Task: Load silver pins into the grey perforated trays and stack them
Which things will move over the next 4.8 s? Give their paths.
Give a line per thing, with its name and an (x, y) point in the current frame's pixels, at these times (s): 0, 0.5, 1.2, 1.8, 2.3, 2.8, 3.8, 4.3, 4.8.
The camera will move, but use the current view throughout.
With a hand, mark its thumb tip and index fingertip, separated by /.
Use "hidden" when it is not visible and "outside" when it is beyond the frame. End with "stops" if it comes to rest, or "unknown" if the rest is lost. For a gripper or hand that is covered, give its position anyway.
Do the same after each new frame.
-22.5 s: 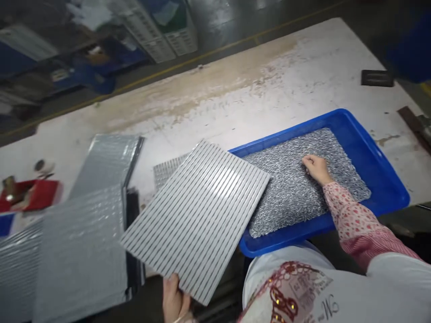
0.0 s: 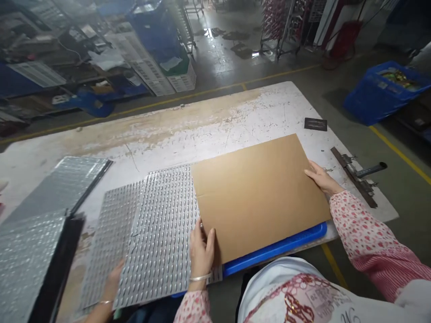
grey perforated tray: hidden hidden hidden hidden hidden hidden (292, 246) (279, 243) (155, 222)
brown cardboard sheet: (259, 196) (273, 193) (277, 194) (279, 191) (275, 195) (262, 192) hidden hidden hidden
left hand: (212, 229)/(201, 218) (231, 214)/(221, 205) (234, 212)/(224, 205) (236, 216)/(226, 207) (238, 218)/(226, 209) (237, 216)/(225, 209) (155, 247)/(153, 238) unknown
right hand: (303, 171)/(300, 162) (310, 171)/(310, 165) (327, 185)/(318, 179) (328, 199)/(323, 194) (326, 194)/(321, 190) (326, 188)/(320, 186) (339, 162)/(332, 158) (324, 162)/(315, 160) (263, 171)/(271, 158)

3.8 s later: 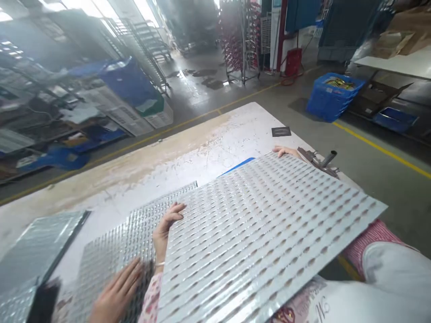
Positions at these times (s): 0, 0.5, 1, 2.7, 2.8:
grey perforated tray: (259, 238) (249, 239) (136, 251) hidden hidden
grey perforated tray with loose pins: (150, 229) (150, 229) (150, 229) (137, 282) (135, 283)
right hand: (280, 160)/(279, 158) (269, 163)/(265, 163) (229, 182)/(234, 170) (181, 260)/(191, 241) (180, 260)/(190, 242)

